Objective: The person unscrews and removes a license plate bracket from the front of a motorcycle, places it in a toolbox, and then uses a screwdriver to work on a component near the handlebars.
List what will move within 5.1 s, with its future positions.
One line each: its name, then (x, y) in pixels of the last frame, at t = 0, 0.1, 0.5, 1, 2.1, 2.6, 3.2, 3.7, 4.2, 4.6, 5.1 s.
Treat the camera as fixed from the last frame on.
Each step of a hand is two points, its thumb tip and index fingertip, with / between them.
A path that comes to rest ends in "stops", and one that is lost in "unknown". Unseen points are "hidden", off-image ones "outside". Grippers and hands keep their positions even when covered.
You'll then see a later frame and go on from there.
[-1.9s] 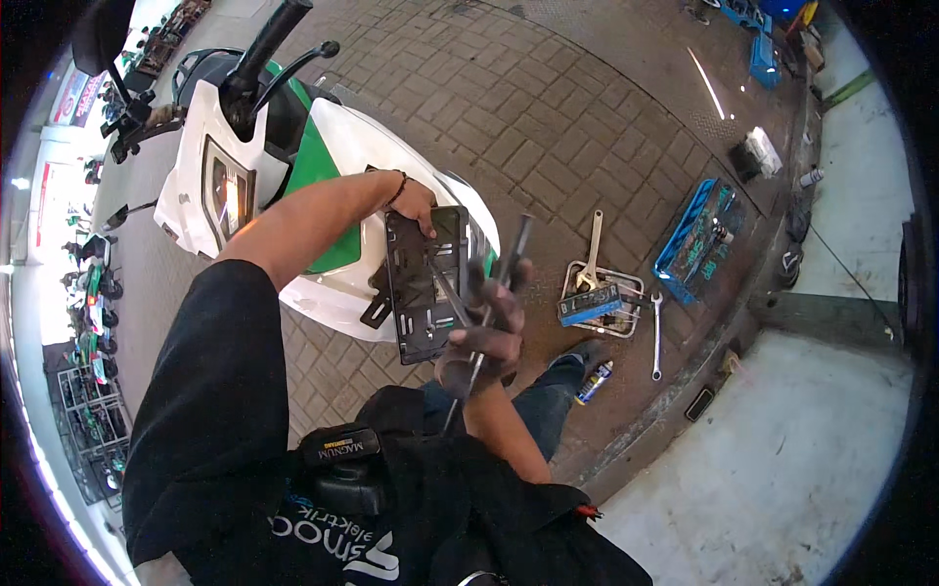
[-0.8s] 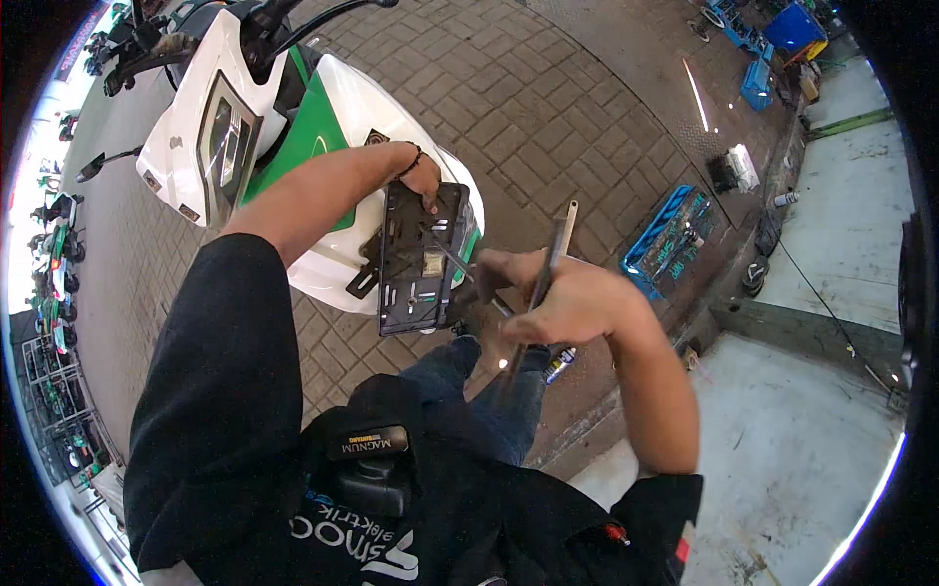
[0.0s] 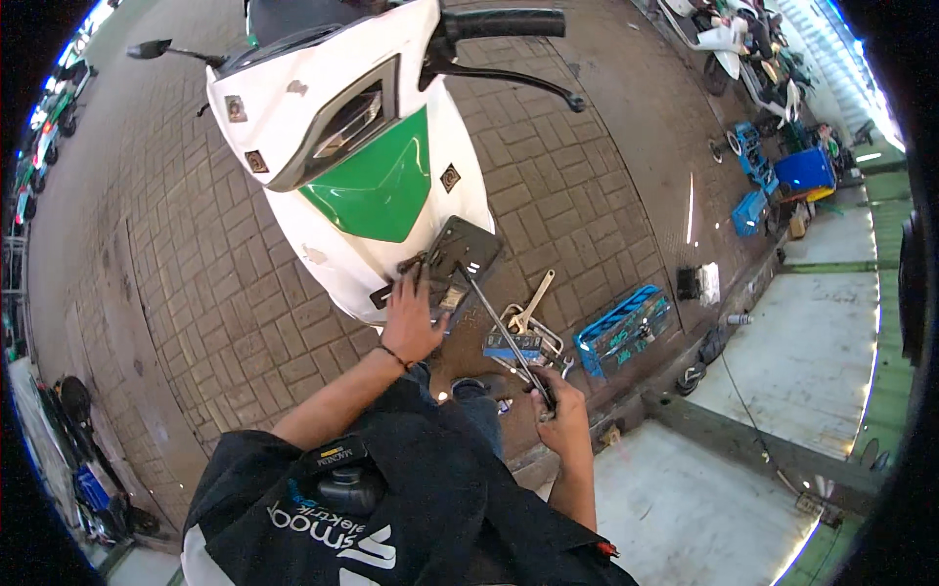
black license plate holder: (452, 272) (449, 272) (450, 277) (474, 271) (467, 283) (459, 286) (469, 283) (462, 287) (457, 285) (448, 283) (462, 282)
silver T-handle socket wrench: (506, 334) (504, 332) (504, 323) (498, 316) (504, 313) (499, 318) (474, 338) (485, 331) (470, 334) (481, 335) (504, 315)
left hand: (444, 307)/(423, 265) (451, 302)/(422, 260) (463, 302)/(431, 263) (483, 335)/(462, 316) (460, 310)/(441, 298) (433, 316)/(426, 306) (449, 311)/(429, 300) (436, 326)/(422, 292) (421, 324)/(418, 280) (404, 315)/(414, 266) (434, 321)/(422, 288)
right hand: (539, 391)/(538, 370) (541, 388)/(539, 367) (552, 377)/(548, 363) (548, 377)/(553, 363) (547, 371)/(548, 354) (534, 360)/(548, 353) (501, 389)/(512, 377) (524, 371)/(534, 367) (503, 391)/(512, 380) (515, 388)/(518, 382) (549, 357)/(551, 339)

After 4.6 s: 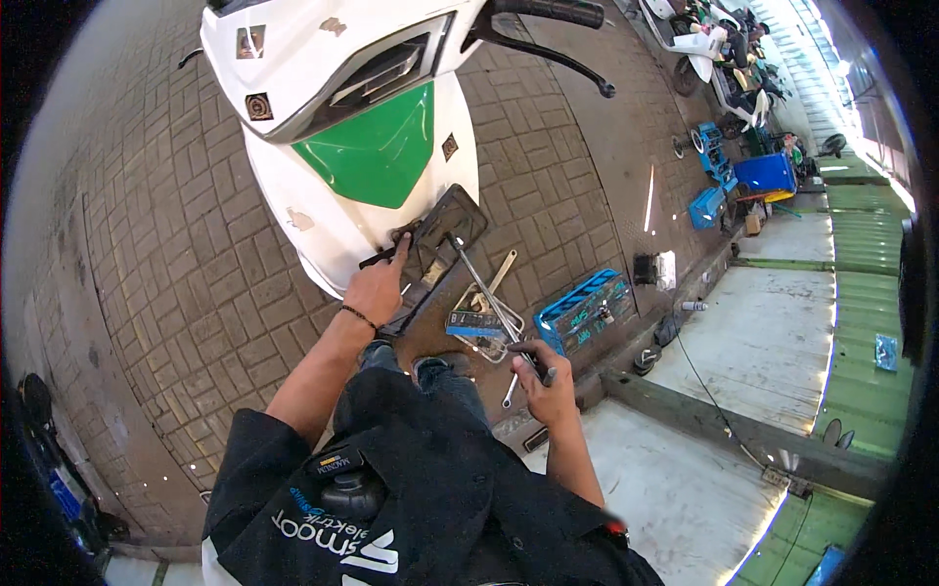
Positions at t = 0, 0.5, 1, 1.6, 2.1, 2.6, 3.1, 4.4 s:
black license plate holder: (437, 253) (445, 254) (442, 259) (422, 253) (343, 218) hidden hidden hidden
silver T-handle socket wrench: (491, 302) (517, 281) (497, 295) (535, 366) (567, 394) (527, 359) (516, 349) hidden
plastic bag of yellow drink with pink straw: hidden hidden hidden (575, 409) (575, 409) (575, 409) (575, 409) (622, 410)
left hand: (391, 285)/(403, 234) (414, 293)/(405, 259) (404, 300)/(403, 252) (391, 291)/(385, 255) (326, 288)/(318, 262) (530, 298)/(526, 285) (478, 304)/(477, 283) (569, 321)/(576, 311)
right hand: (515, 358)/(517, 351) (551, 326)/(553, 307) (525, 361)/(525, 344) (533, 403)/(531, 397) (552, 374)/(527, 377) (486, 337)/(482, 338) (549, 388)/(539, 397) (610, 417)/(616, 412)

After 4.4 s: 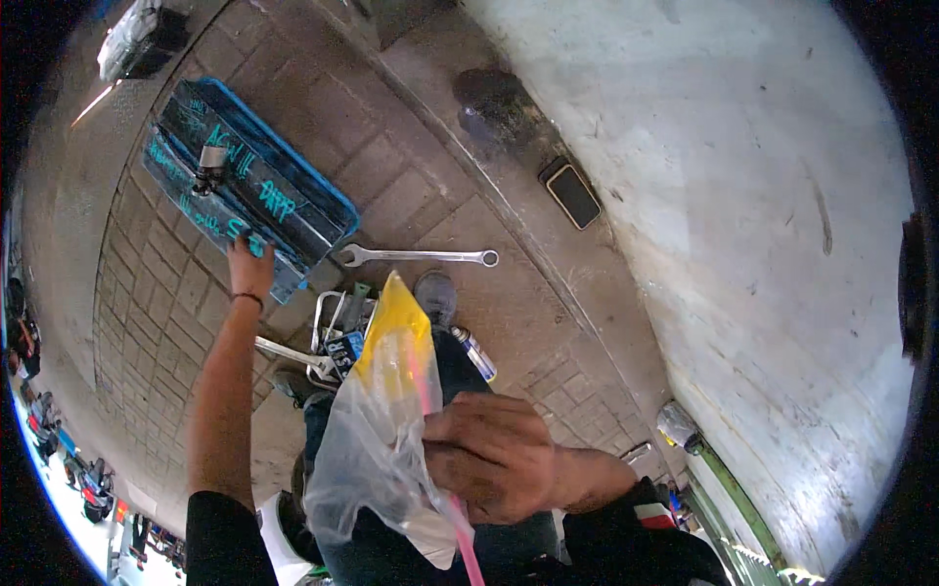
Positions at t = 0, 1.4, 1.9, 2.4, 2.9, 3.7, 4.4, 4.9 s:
plastic bag of yellow drink with pink straw: (389, 418) (339, 268) (450, 132) (534, 115) (539, 111) (503, 102) stops
blue cantilever toolbox: (249, 188) (256, 189) (254, 187) (246, 200) (257, 204) (226, 203) (226, 216) (230, 215)
small chunky metal part: (210, 167) (225, 155) (188, 199) (172, 245) (191, 251) (187, 271) (172, 297) (178, 295)
left hand: (272, 243)/(249, 231) (231, 168)/(220, 157) (198, 216)/(191, 205) (185, 260)/(181, 249) (203, 261)/(186, 245) (206, 286)/(204, 271) (188, 321)/(190, 314) (202, 314)/(199, 306)
right hand: (439, 496)/(409, 456) (350, 418)/(339, 357) (471, 152)/(481, 151) (571, 105)/(574, 114) (559, 101)/(587, 130) (261, 199)/(281, 143) (263, 221)/(266, 158) (252, 198)/(245, 155)

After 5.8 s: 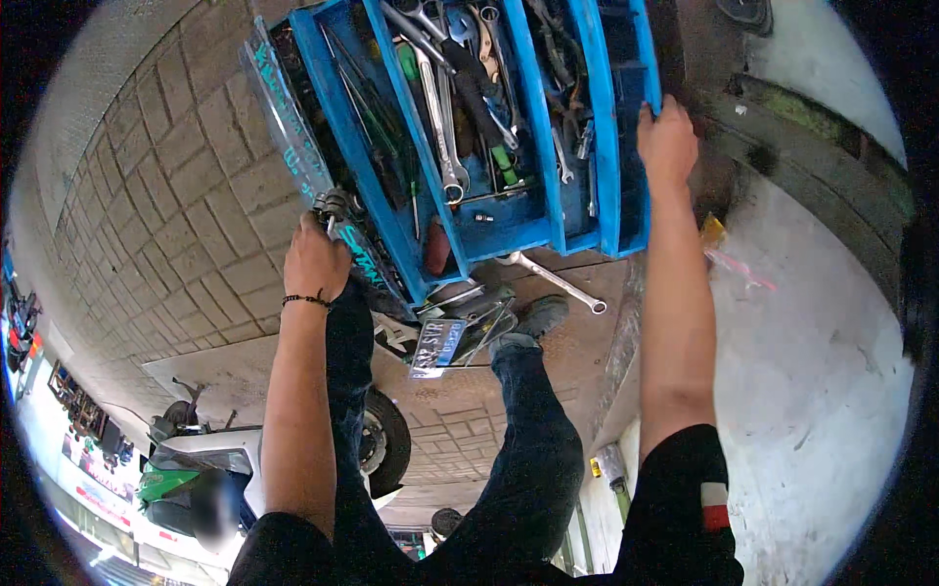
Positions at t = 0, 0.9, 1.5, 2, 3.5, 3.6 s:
dark T-handle socket wrench: (487, 158) (495, 172) (486, 153) (479, 143) (631, 485) (630, 486)
blue cantilever toolbox: (462, 139) (452, 134) (452, 139) (453, 135) (549, 130) (552, 130)
small chunky metal part: (333, 211) (335, 213) (334, 210) (334, 210) (444, 163) (444, 163)
left hand: (331, 245)/(314, 226) (336, 248)/(318, 221) (330, 242)/(317, 216) (332, 244)/(319, 218) (558, 164)/(530, 121) (594, 168)/(558, 123)
right hand: (636, 106)/(662, 105) (496, 226)/(507, 218) (482, 182)/(496, 179) (485, 172)/(488, 171) (632, 467)/(618, 457) (631, 472)/(616, 464)

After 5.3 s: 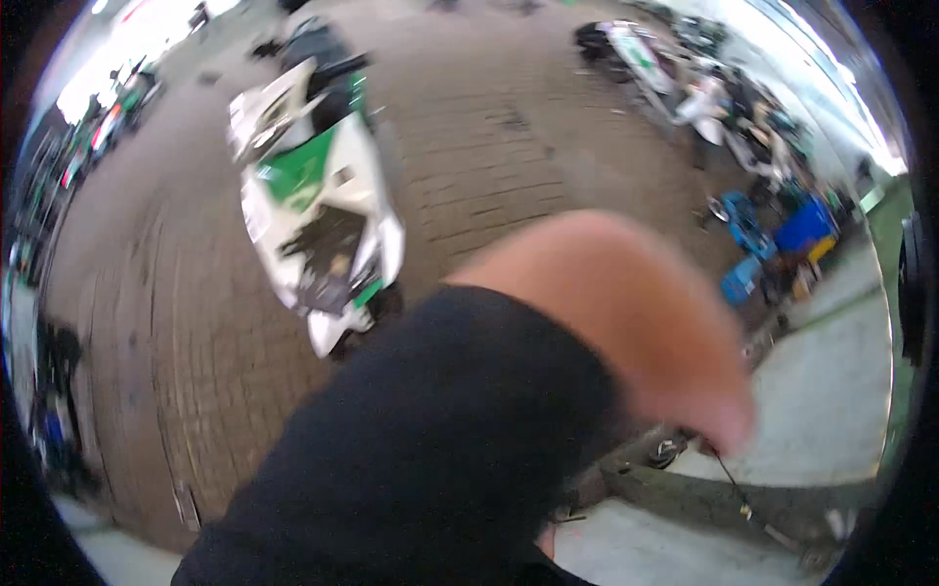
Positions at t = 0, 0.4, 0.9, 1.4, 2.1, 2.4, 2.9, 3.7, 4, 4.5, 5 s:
black license plate holder: (332, 259) (332, 259) (332, 259) (339, 262) (355, 292) (361, 296) (358, 297) (361, 295) (366, 300) stops
dark T-handle socket wrench: hidden hidden (406, 439) (321, 323) (269, 265) (271, 260) (266, 253) (256, 231) (264, 224) (257, 212) (263, 209)
left hand: (713, 432)/(713, 428) (539, 367)/(547, 348) (275, 390)/(279, 376) (290, 230)/(307, 213) (323, 235)/(340, 241) (340, 239)/(353, 240) (330, 235)/(341, 240) (332, 240)/(340, 241) (329, 241)/(349, 249) stops
right hand: (526, 510)/(523, 511) (461, 444)/(462, 446) (380, 449)/(386, 441) (335, 359)/(344, 349) (257, 304)/(261, 297) (251, 306)/(261, 286) (249, 287)/(256, 284) (239, 260)/(249, 255) (254, 247)/(274, 236) (250, 235)/(264, 219) (259, 233)/(271, 210)

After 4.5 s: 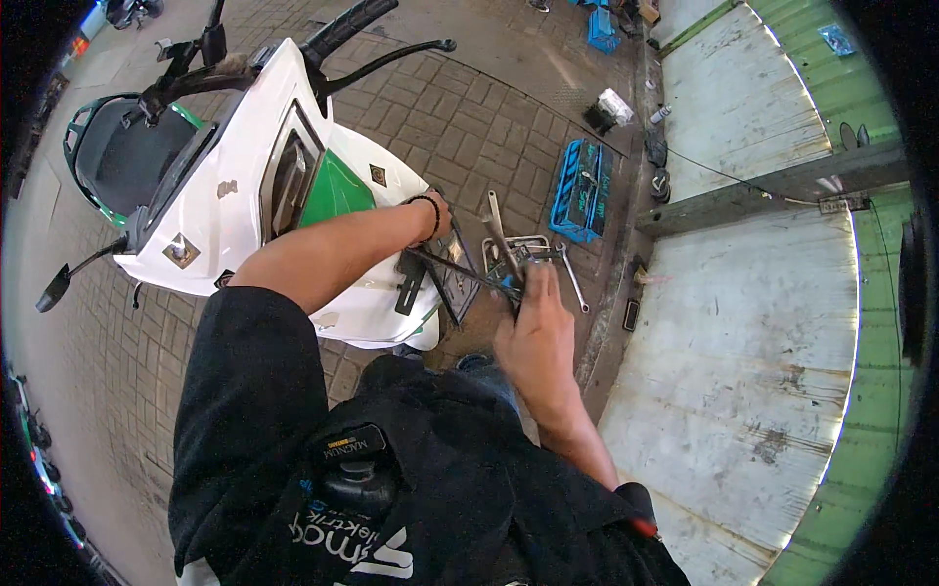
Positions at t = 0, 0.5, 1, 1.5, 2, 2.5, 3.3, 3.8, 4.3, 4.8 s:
black license plate holder: (453, 261) (454, 263) (452, 264) (447, 261) (447, 263) (449, 260) (451, 261) (434, 261) (445, 259) (446, 265)
dark T-handle socket wrench: (472, 274) (474, 263) (488, 247) (470, 261) (485, 273) (495, 267) (492, 251) (492, 248) (485, 251) (476, 257)
right hand: (507, 301)/(525, 265) (518, 286)/(527, 248) (514, 253)/(540, 209) (505, 268)/(509, 247) (527, 298)/(545, 276) (526, 285)/(545, 263) (515, 250)/(539, 252) (553, 251)/(518, 232) (524, 234)/(522, 216) (518, 234)/(506, 208)

